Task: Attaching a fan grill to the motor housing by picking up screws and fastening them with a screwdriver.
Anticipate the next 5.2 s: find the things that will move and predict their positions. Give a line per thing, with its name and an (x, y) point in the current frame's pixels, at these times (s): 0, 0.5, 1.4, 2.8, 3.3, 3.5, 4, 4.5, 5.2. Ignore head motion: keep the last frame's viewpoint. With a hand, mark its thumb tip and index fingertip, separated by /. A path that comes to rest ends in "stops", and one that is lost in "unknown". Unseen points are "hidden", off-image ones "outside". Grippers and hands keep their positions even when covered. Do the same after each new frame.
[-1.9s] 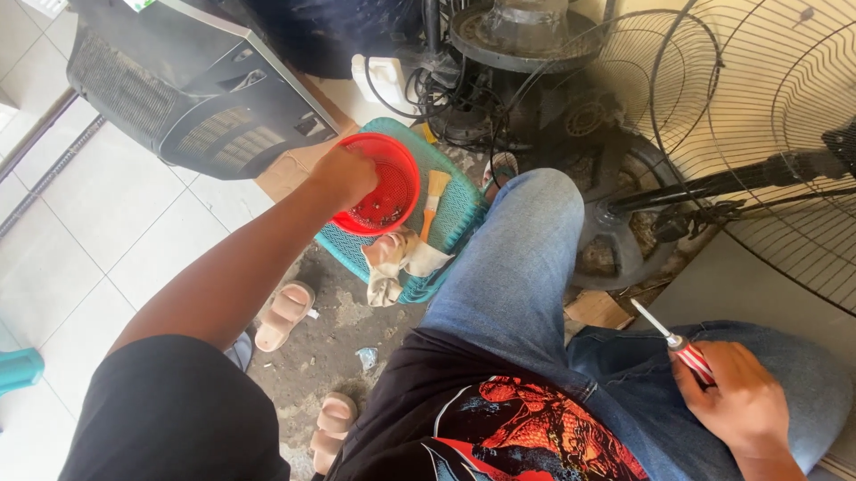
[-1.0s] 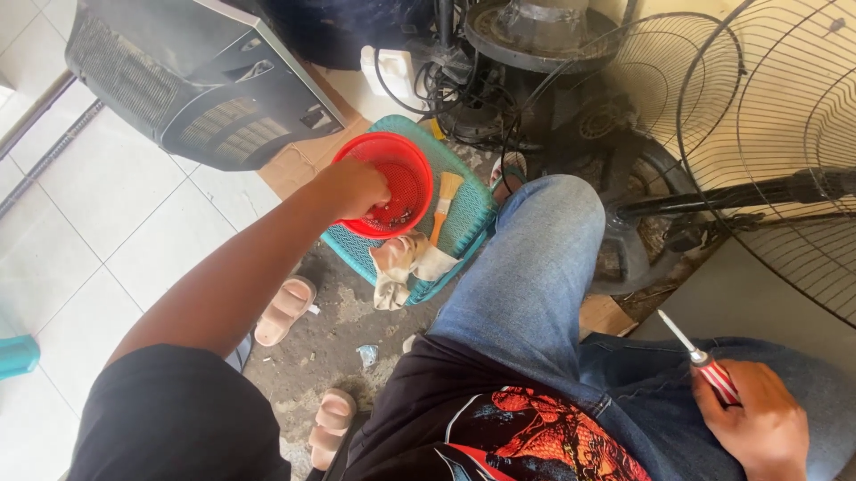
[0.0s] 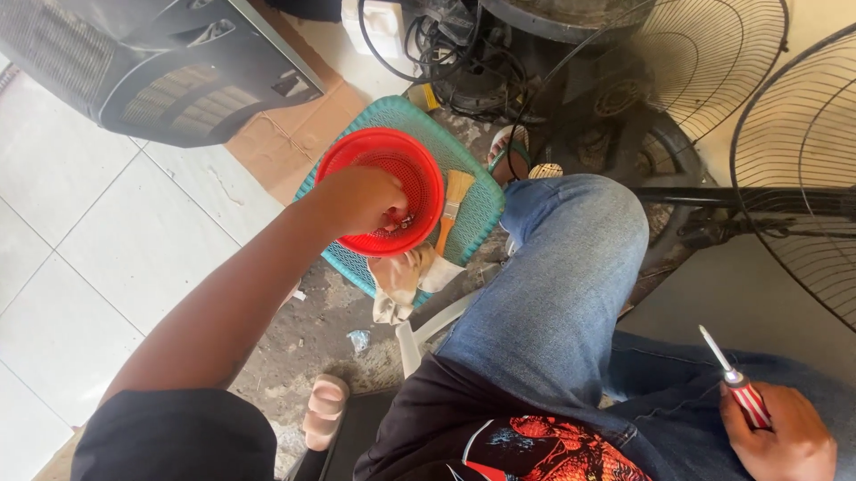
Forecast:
screwdriver with red-and-white striped handle: (737, 382) (735, 380) (735, 378) (756, 355) stops
small metal screw: hidden hidden hidden (709, 275) (696, 275) (690, 268) (688, 271) (708, 280) (703, 274)
left hand: (385, 221)/(393, 222) (387, 200)/(390, 206) (393, 200)/(394, 205) (693, 279)/(704, 268) (694, 274)/(700, 260) (687, 272)/(694, 258) (687, 276)/(693, 263) (705, 284)/(714, 277) (705, 281)/(723, 257)
right hand: (728, 390)/(742, 395) (728, 389)/(738, 391) (726, 385)/(739, 394) (746, 369)/(773, 354) (738, 368)/(768, 353) stops

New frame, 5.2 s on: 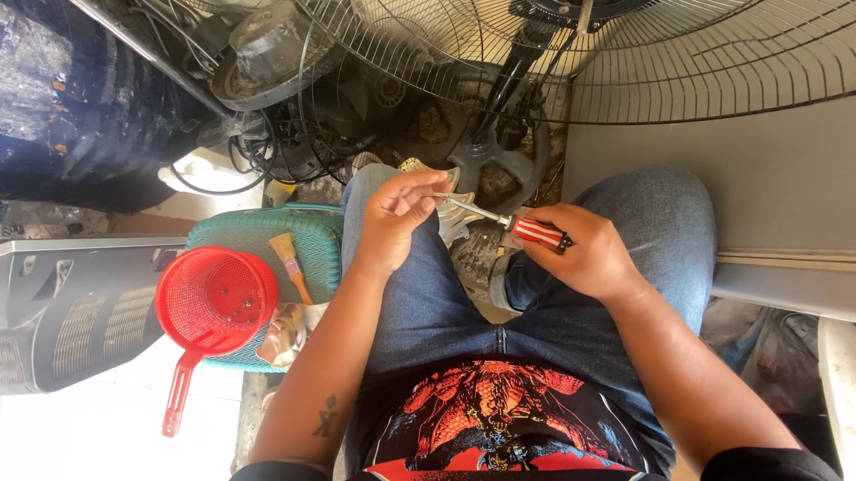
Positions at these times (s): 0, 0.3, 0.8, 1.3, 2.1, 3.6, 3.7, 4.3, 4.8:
screwdriver with red-and-white striped handle: (515, 224) (545, 203) (641, 143) (646, 112) (637, 102) (662, 80) stops
small metal screw: (436, 195) (481, 156) (644, 42) (657, 1) outside outside stops
left hand: (437, 201)/(436, 175) (422, 183)/(426, 162) (424, 180)/(429, 169) (423, 180)/(430, 172) (424, 182)/(431, 174) (430, 182)/(437, 172) (432, 183)/(438, 171) (437, 186)/(441, 174) (438, 187)/(442, 176)
right hand: (516, 241)/(522, 217) (540, 222)/(556, 196) (630, 176)/(635, 164) (634, 141)/(633, 135) (622, 130)/(610, 124) (685, 94)/(627, 112) (689, 91)/(622, 108) (708, 78)/(635, 107) (678, 99)/(650, 113)

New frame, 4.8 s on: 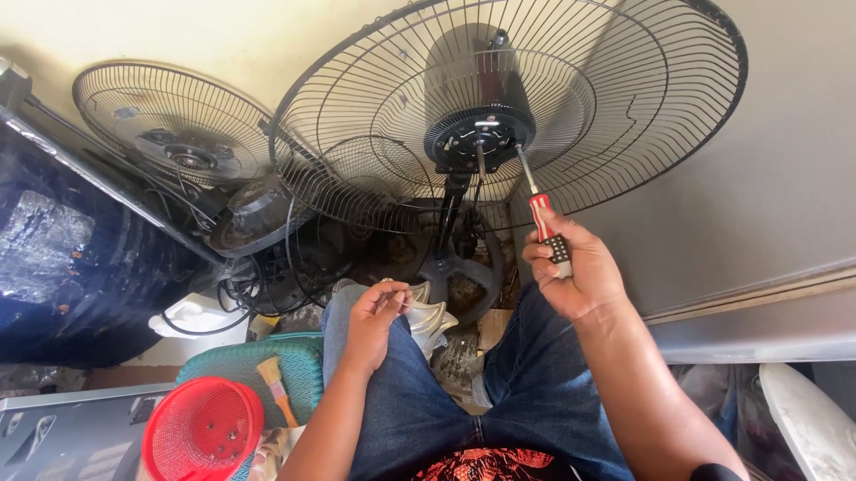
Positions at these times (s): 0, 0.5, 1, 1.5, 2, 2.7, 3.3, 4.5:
left hand: (402, 295)/(405, 286) (403, 294)/(406, 284) (415, 301)/(408, 283) (418, 306)/(408, 284) (418, 302)/(408, 283) (414, 299)/(407, 284) (403, 295)/(405, 285) (404, 297)/(404, 286)
right hand: (547, 210)/(536, 221) (542, 218)/(539, 227) (547, 208)/(530, 222) (553, 206)/(526, 230) (546, 208)/(520, 222) (540, 208)/(524, 225) (542, 214)/(534, 227) (547, 209)/(516, 218)

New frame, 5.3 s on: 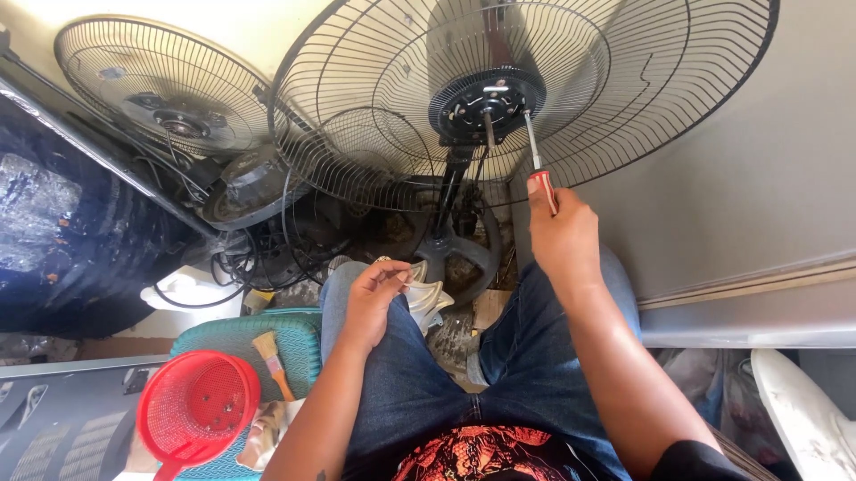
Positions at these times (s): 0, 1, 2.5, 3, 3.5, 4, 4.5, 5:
screwdriver with red-and-white striped handle: (540, 176) (541, 171) (543, 181) (544, 191) (484, 311) (485, 319) stops
left hand: (405, 276)/(405, 264) (401, 273)/(404, 263) (402, 273)/(403, 264) (402, 274)/(403, 265) (455, 301)/(445, 254) (454, 306)/(458, 295) (471, 314)/(472, 305) (466, 313)/(467, 315)
right hand: (534, 189)/(538, 214) (556, 168)/(532, 196) (559, 186)/(543, 183) (557, 197)/(544, 187) (496, 322)/(480, 299) (480, 333)/(489, 303) (483, 334)/(488, 306) (482, 340)/(486, 320)

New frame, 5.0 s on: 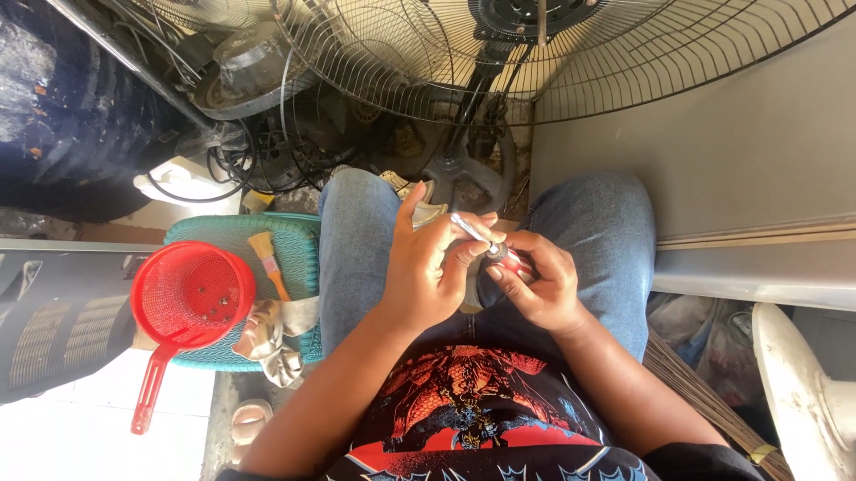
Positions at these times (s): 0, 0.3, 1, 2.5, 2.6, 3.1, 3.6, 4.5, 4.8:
screwdriver with red-and-white striped handle: (499, 253) (497, 256) (514, 275) (673, 265) (634, 253) (520, 275) (513, 311) (496, 311) (509, 306)
left hand: (487, 238)/(486, 240) (487, 242)/(487, 242) (509, 271)/(521, 261) (469, 253)/(484, 232) (474, 246)/(483, 224) (527, 313)/(539, 267) (531, 336)/(510, 336) (509, 326)/(499, 314) (520, 321)/(517, 312)
right hand: (494, 269)/(501, 249) (495, 269)/(499, 249) (526, 262)/(494, 275) (687, 257)/(652, 274) (644, 237)/(608, 263) (532, 255)/(505, 263) (583, 270)/(572, 300) (507, 299)/(544, 333) (532, 281)/(566, 318)

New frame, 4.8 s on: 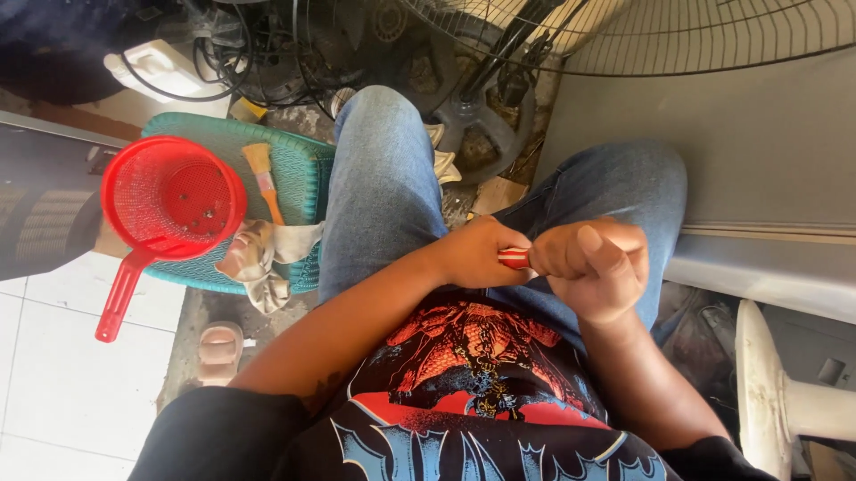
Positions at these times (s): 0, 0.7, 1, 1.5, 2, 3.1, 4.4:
screwdriver with red-and-white striped handle: (526, 259) (522, 255) (522, 243) (533, 248) (525, 278) (518, 228) (512, 223)
left hand: (527, 278)/(525, 268) (527, 273)/(526, 269) (534, 263)/(502, 261) (526, 270)/(529, 258) (518, 294)/(508, 286) (522, 234)/(507, 236) (516, 239)/(503, 236)
right hand: (572, 234)/(597, 280) (582, 241)/(588, 285) (615, 215)/(614, 234) (546, 262)/(546, 240) (525, 286)/(532, 284) (533, 223)/(537, 219) (523, 220)/(531, 210)

